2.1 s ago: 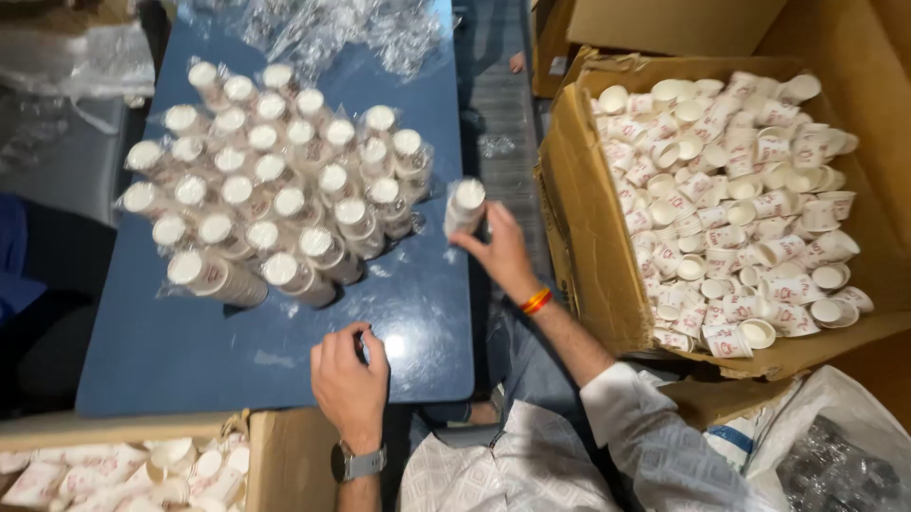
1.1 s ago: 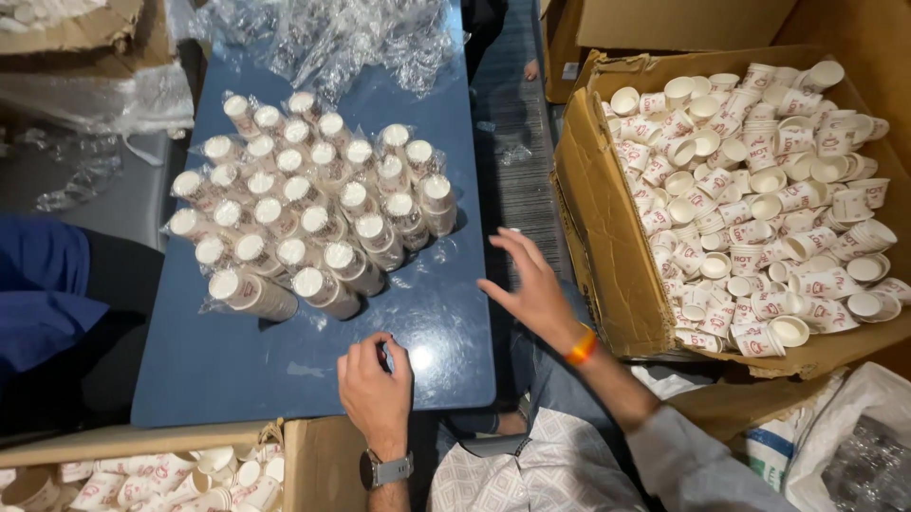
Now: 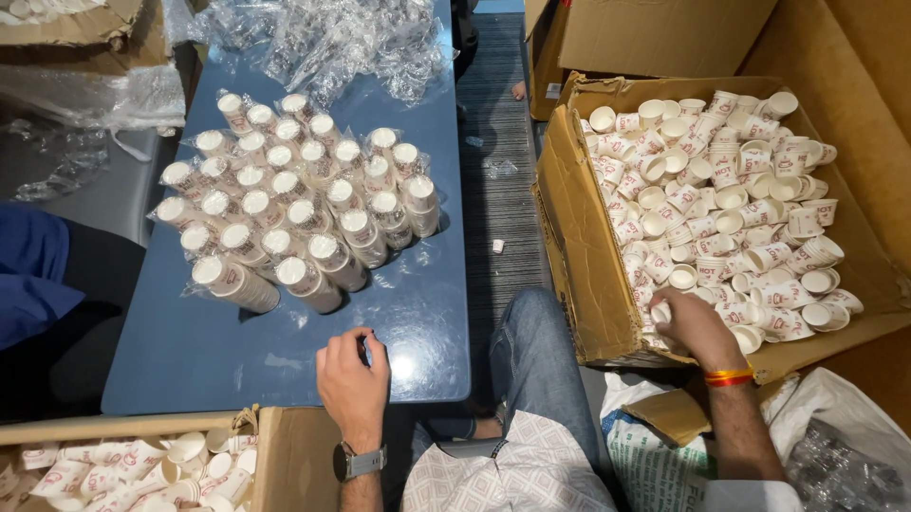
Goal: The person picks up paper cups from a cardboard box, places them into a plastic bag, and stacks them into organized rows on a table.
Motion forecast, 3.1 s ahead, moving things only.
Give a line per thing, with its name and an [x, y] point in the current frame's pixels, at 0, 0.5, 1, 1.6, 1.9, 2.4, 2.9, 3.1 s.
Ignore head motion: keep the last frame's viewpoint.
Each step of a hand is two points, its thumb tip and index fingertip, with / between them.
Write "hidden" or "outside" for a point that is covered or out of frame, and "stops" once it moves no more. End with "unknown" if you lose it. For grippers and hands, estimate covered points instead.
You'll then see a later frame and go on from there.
white paper cup: hidden [487, 374] [323, 415] [414, 359] [417, 349] [418, 354] [394, 374] [394, 374]
white paper cup: [659, 314] [496, 342] [393, 374] [422, 352] [417, 343] [416, 350] [375, 391] [375, 391]
left hand: [370, 337]/[366, 334] [462, 414]/[436, 360] [333, 394]/[339, 385] [440, 361]/[411, 344] [436, 350]/[413, 329] [437, 351]/[407, 338] [461, 394]/[451, 374] [447, 415]/[459, 403]
right hand: [658, 331]/[653, 306] [498, 354]/[494, 321] [399, 372]/[400, 346] [658, 281]/[678, 255] [663, 345]/[659, 312] [685, 332]/[696, 309] unknown

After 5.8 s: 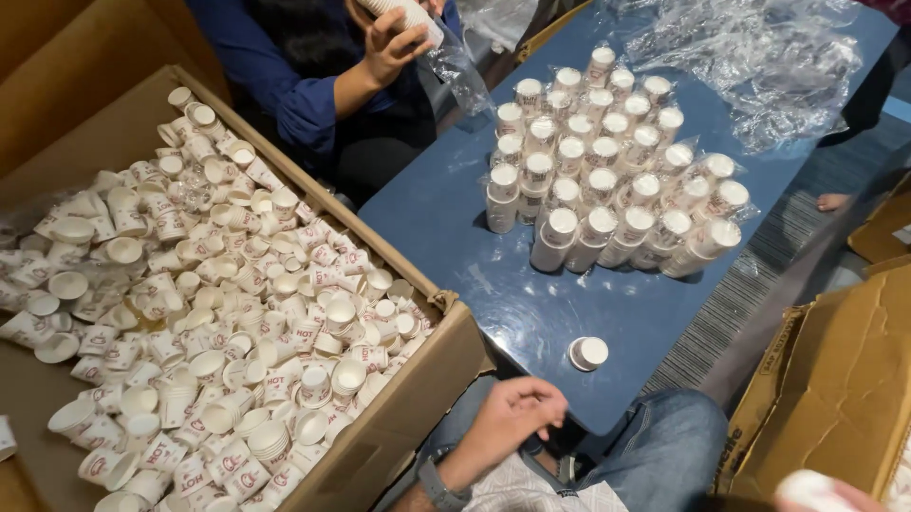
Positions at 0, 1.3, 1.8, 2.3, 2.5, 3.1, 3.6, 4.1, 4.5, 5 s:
white paper cup: [811, 494] [547, 416] [553, 401] [536, 377] [564, 355] [581, 351] [592, 345] [592, 345] hidden hidden
white paper cup: hidden hidden [636, 377] [594, 349] [597, 353] hidden hidden hidden hidden hidden
white paper cup: hidden hidden hidden hidden hidden hidden [730, 455] [595, 381] [626, 348] [620, 345]
left hand: [558, 403]/[563, 397] [525, 407]/[545, 406] [543, 401]/[555, 396] [549, 400]/[546, 350] [580, 376]/[572, 332] [597, 373]/[582, 337] [589, 443]/[584, 394] [585, 400]/[570, 362] [611, 361]/[613, 330] [600, 357]/[594, 318]
right hand: [703, 492]/[732, 465] [562, 440]/[583, 377] [613, 402]/[634, 366] [588, 364]/[605, 334] [672, 407]/[725, 372] outside [754, 488]/[777, 461] [594, 412]/[612, 377] [858, 503]/[884, 501] outside

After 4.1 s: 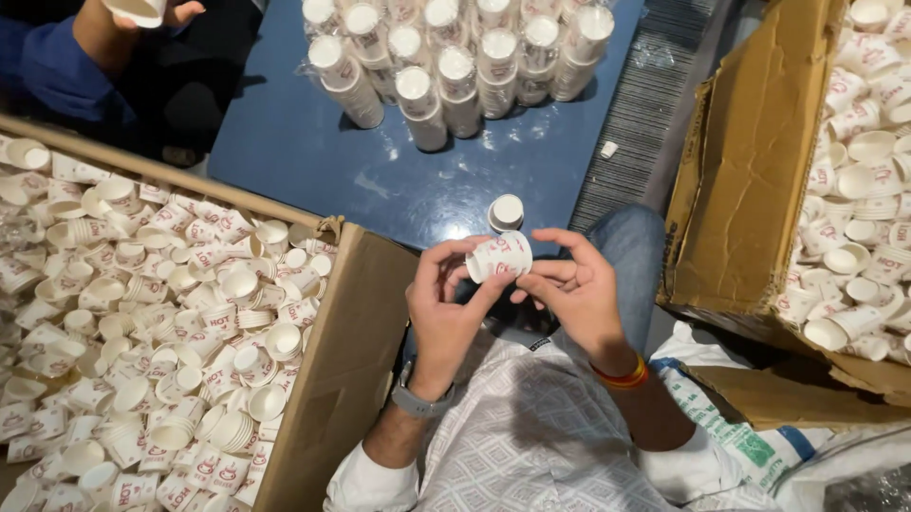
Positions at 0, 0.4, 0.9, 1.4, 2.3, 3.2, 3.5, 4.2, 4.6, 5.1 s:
white paper cup: [500, 257] [524, 209] [524, 206] [530, 203] [530, 203] hidden hidden hidden hidden hidden
white paper cup: hidden hidden hidden hidden [486, 276] [512, 210] [520, 212] hidden hidden hidden
white paper cup: hidden hidden hidden hidden [642, 289] [606, 282] [598, 261] [534, 205] [535, 212] [507, 229]
left hand: [504, 277]/[477, 244] [527, 224]/[518, 191] [521, 223]/[501, 185] [495, 266]/[458, 225] [507, 290]/[484, 257] [537, 212]/[541, 189] [538, 210]/[525, 175] [550, 217]/[529, 184] [524, 267]/[488, 181] [523, 219]/[508, 213]
right hand: [526, 281]/[536, 239] [784, 270]/[806, 259] [744, 319]/[761, 295] [811, 297]/[835, 306] [654, 304]/[643, 298] [591, 292]/[623, 266] [575, 280]/[594, 244] [508, 218]/[526, 185] [510, 232]/[528, 196] [801, 264]/[845, 242]

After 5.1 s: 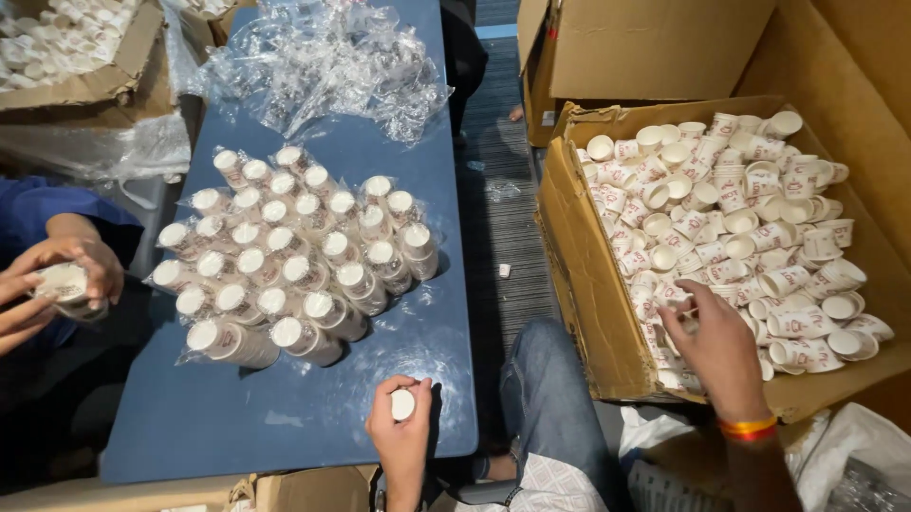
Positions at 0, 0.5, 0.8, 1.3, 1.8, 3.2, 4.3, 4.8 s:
white paper cup: hidden hidden hidden [573, 384] [363, 452] [399, 405] [399, 405] hidden
white paper cup: hidden hidden hidden hidden hidden [675, 336] [425, 389] [410, 408]
left hand: [425, 382]/[410, 383] [427, 397]/[393, 373] [411, 403]/[381, 378] [441, 464]/[431, 435] [374, 428]/[365, 416] [411, 430]/[353, 403] [403, 506]/[401, 459] [394, 506]/[399, 461]
right hand: [652, 321]/[669, 291] [663, 379]/[642, 350] [671, 377]/[640, 341] [566, 418]/[579, 365] [613, 352]/[618, 307] [674, 354]/[676, 329] [432, 411]/[429, 370] [409, 438]/[401, 391]

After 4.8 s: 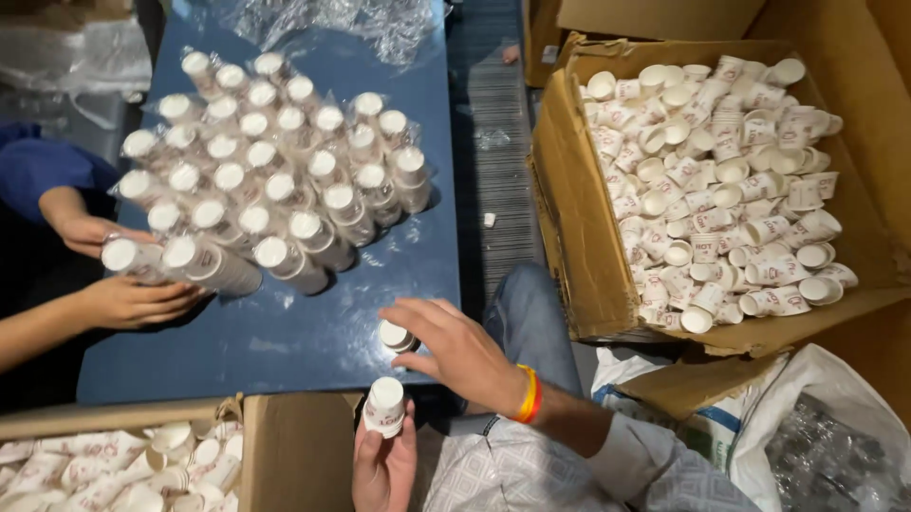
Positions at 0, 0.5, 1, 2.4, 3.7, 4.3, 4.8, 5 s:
white paper cup: [384, 400] [386, 376] [378, 337] [381, 349] hidden hidden hidden hidden
white paper cup: hidden [373, 414] [350, 424] [329, 403] [382, 341] [373, 352] stops
left hand: [374, 433]/[380, 393] [360, 427]/[371, 388] [336, 443]/[346, 407] [354, 408]/[317, 378] [413, 345]/[380, 319] [398, 359]/[346, 326] [387, 435]/[379, 427] [427, 433]/[418, 428]
right hand: [394, 364]/[387, 318] [386, 404]/[382, 359] [376, 364]/[361, 332] [375, 374]/[368, 337] [665, 332]/[655, 307] [694, 328]/[695, 306] [690, 322]/[700, 304] [689, 326]/[689, 304]

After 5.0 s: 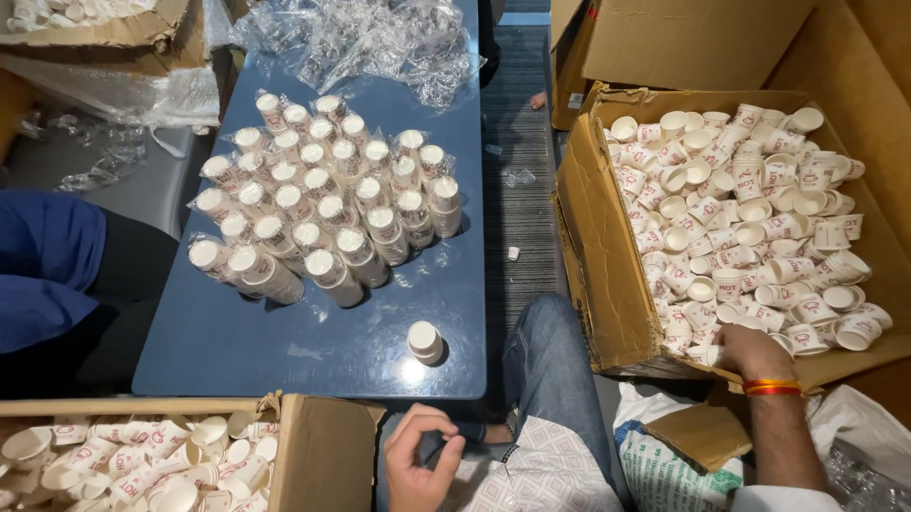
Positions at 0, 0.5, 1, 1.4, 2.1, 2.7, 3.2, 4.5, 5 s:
white paper cup: hidden [557, 417] [489, 368] [413, 335] hidden hidden hidden hidden hidden
white paper cup: hidden hidden [443, 407] [373, 410] [432, 330] hidden hidden hidden hidden
white paper cup: hidden hidden hidden hidden [395, 402] [399, 342] [422, 309] [415, 326] [415, 326]
white paper cup: hidden hidden hidden hidden hidden hidden hidden [486, 389] [379, 401]
left hand: [458, 438]/[450, 432] [502, 425]/[512, 395] [432, 430]/[430, 396] [367, 439]/[363, 395] [404, 419]/[387, 378] [417, 353]/[386, 334] [435, 320]/[406, 297] [498, 429]/[464, 376] [406, 403]/[368, 370]
right hand: [720, 365]/[720, 344] [559, 436]/[531, 388] [493, 391]/[492, 342] [419, 352]/[420, 324] [428, 353]/[436, 325] [580, 303]/[597, 267] [707, 366]/[717, 335] [506, 418]/[498, 395] [527, 365]/[517, 370]

